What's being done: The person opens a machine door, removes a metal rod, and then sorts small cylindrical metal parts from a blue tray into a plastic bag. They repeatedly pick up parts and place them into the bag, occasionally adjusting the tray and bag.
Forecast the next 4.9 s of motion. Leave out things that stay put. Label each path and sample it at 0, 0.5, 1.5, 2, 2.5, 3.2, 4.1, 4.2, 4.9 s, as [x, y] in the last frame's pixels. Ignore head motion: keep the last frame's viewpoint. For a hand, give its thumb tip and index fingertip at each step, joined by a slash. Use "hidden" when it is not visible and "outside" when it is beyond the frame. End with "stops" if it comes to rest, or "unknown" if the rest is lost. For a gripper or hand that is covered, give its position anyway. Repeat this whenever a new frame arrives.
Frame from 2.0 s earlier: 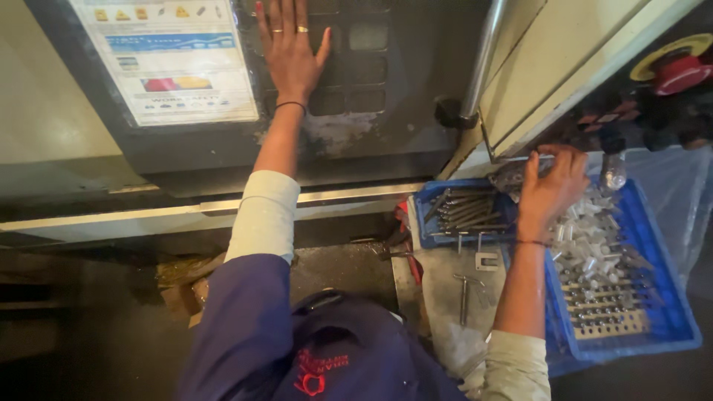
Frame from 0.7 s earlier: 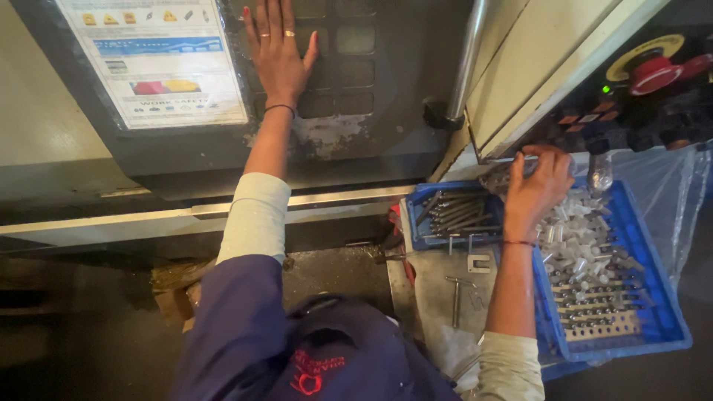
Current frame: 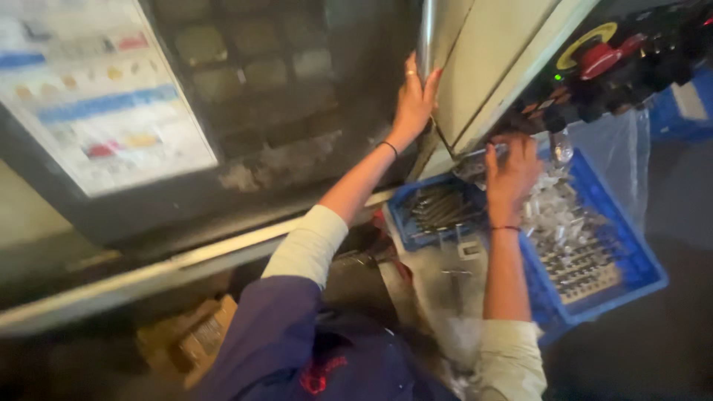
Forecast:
sliding machine door: [251, 106] [139, 151] outside stops
machined metal rod: hidden hidden [205, 129] [195, 165] [325, 219] [442, 292] hidden hidden hidden
metal rod with cross clamp: [460, 290] [460, 290] [460, 290] [460, 290] [460, 290] [466, 280] [233, 163] [224, 154] [218, 146]
small metal cross clamp: hidden hidden [169, 137] [165, 179] [288, 221] [446, 274] hidden hidden hidden
left hand: [441, 74]/[416, 52] [354, 141]/[341, 126] [206, 148]/[177, 139] [195, 155]/[187, 159] [319, 229]/[323, 226] [445, 308]/[450, 300] [275, 164]/[257, 162] [265, 151]/[248, 152] [254, 140]/[240, 145]
right hand: [489, 148]/[498, 141] [518, 189]/[527, 184] [520, 235]/[519, 227] [513, 211]/[509, 207] [466, 298]/[473, 285] [462, 299]/[472, 272] [321, 218]/[318, 193] [323, 212]/[320, 189] [331, 204]/[327, 181]

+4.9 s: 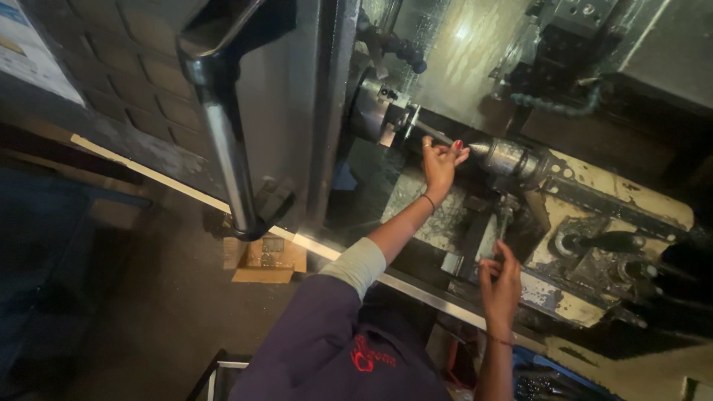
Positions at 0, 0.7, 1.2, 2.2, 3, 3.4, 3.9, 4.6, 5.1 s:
sliding machine door: [150, 95] [150, 95] [150, 95] [150, 95] [274, 93] [425, 148] [499, 217] [521, 247] [521, 247]
metal rod with cross clamp: [436, 134] [423, 122] [412, 116] [407, 120] [429, 113] hidden hidden hidden hidden
left hand: [458, 144]/[439, 135] [446, 129]/[429, 120] [431, 121]/[418, 112] [422, 126]/[405, 115] [318, 99]/[290, 70] [547, 211]/[537, 169] [603, 287]/[611, 252] outside outside
right hand: [483, 262]/[499, 241] [513, 286]/[534, 270] outside outside [589, 357]/[656, 394] outside outside outside outside

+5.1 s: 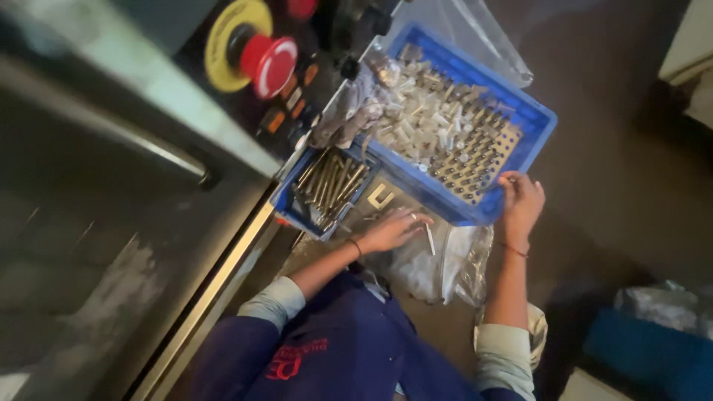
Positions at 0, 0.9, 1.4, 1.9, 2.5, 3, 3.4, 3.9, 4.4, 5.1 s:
machined metal rod: [505, 183] [512, 155] hidden hidden hidden hidden hidden hidden hidden hidden
shiny metal rod: [430, 239] [430, 239] [430, 239] [423, 228] [415, 223] [544, 176] [520, 159] hidden hidden hidden
small metal cross clamp: [412, 221] [428, 182] [380, 215] [373, 225] [391, 233] [384, 226] [385, 219] [390, 221] [397, 216] [391, 219]
left hand: [420, 232]/[429, 223] [440, 209]/[450, 194] [386, 222]/[390, 219] [378, 229]/[381, 217] [408, 224]/[415, 224] [389, 227]/[394, 224] [385, 222]/[394, 213] [398, 228]/[404, 213] [402, 216]/[401, 216] [394, 221]/[395, 217]
right hand: [501, 176]/[503, 178] [510, 157]/[506, 151] [518, 156]/[522, 159] [421, 235]/[426, 219] [412, 222]/[410, 219] [541, 170]/[549, 168] [527, 156]/[526, 148] [506, 152]/[532, 133] [513, 153]/[536, 136] [551, 151]/[554, 150]

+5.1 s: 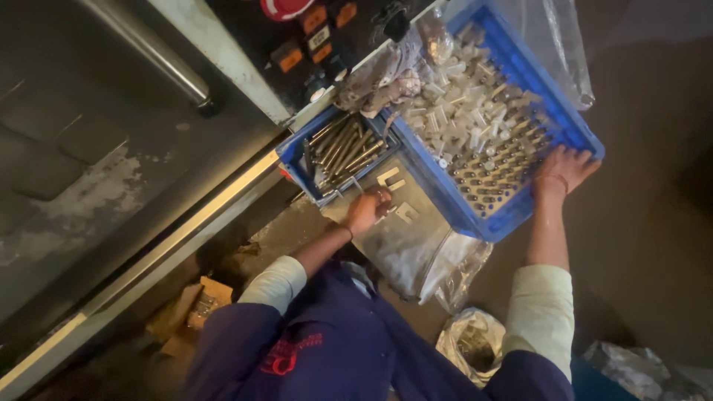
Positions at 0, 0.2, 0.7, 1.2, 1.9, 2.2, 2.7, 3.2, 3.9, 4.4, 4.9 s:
dark metal rod: hidden hidden hidden hidden hidden hidden hidden hidden [295, 193] [301, 196] [355, 216]
small metal cross clamp: [382, 200] [380, 211] [380, 211] [379, 205] [374, 208] [366, 206] [293, 245] [130, 335] [275, 199] [313, 199] [361, 199]
small translucent plastic cap: hidden hidden [523, 140] [459, 164] [468, 157] [461, 149] hidden hidden hidden hidden hidden
left hand: [386, 201]/[386, 197] [386, 226]/[388, 210] [376, 219]/[384, 213] [378, 216]/[382, 210] [371, 216]/[370, 212] [368, 216]/[367, 208] [305, 245]/[304, 237] [143, 325]/[132, 320] [278, 206]/[280, 196] [288, 174]/[284, 167] [363, 206]/[357, 195]
right hand: [556, 147]/[559, 146] [535, 147]/[538, 148] [527, 137]/[532, 134] [465, 163]/[463, 159] [468, 158]/[472, 154] [463, 147]/[468, 139] [314, 236]/[308, 231] [163, 324]/[152, 320] [302, 206]/[300, 199] [331, 199]/[329, 190] [380, 186]/[380, 171]

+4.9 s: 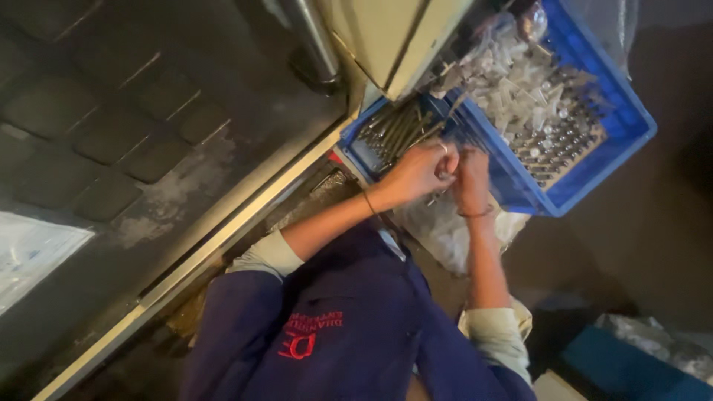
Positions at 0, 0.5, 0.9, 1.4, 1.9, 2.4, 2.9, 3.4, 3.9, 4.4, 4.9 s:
dark metal rod: [438, 192] [464, 175] [464, 175] [464, 175] [464, 175] [448, 184] [443, 194] stops
small metal cross clamp: [444, 175] [474, 167] [474, 167] [474, 167] [474, 167] [443, 167] [439, 161] stops
floral cloth rag: [468, 67] [468, 67] [468, 67] [468, 67] [468, 67] [468, 67] [468, 67] [468, 67] [468, 67] [504, 64] [401, 130]
left hand: [450, 182]/[445, 171] [469, 159]/[459, 146] [459, 168]/[454, 161] [456, 166]/[453, 159] [456, 165]/[456, 160] [453, 195]/[453, 194] [445, 218]/[447, 216] [503, 294]/[499, 291] [523, 226]/[521, 226] [423, 118]/[424, 113] [309, 196]/[314, 192]
right hand: [457, 163]/[459, 147] [462, 192]/[469, 185] [482, 172]/[487, 175] [481, 167]/[479, 168] [471, 193]/[472, 185] [446, 194]/[449, 175] [472, 184]/[469, 174] [459, 182]/[456, 176] [475, 102]/[490, 72] [500, 59]/[508, 40] [383, 131]/[385, 107]

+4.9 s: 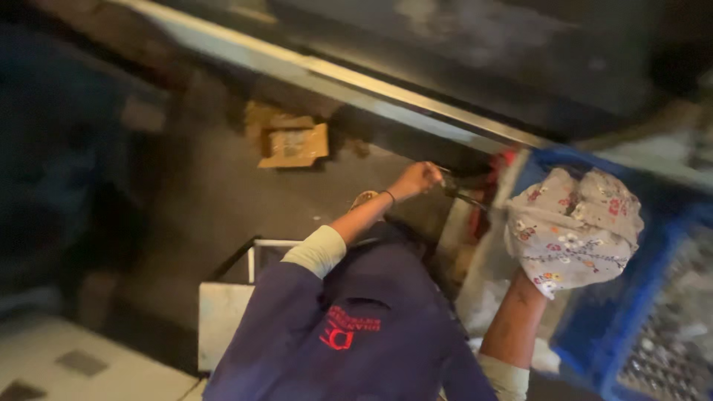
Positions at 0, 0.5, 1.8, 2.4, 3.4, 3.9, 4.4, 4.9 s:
floral cloth rag: [573, 228] [513, 212] [645, 205] [643, 186] stops
left hand: [435, 174]/[441, 176] [350, 128]/[353, 118] [635, 228]/[642, 210] outside outside outside outside outside
right hand: [574, 216]/[600, 205] [530, 190]/[564, 180] outside outside outside outside outside outside

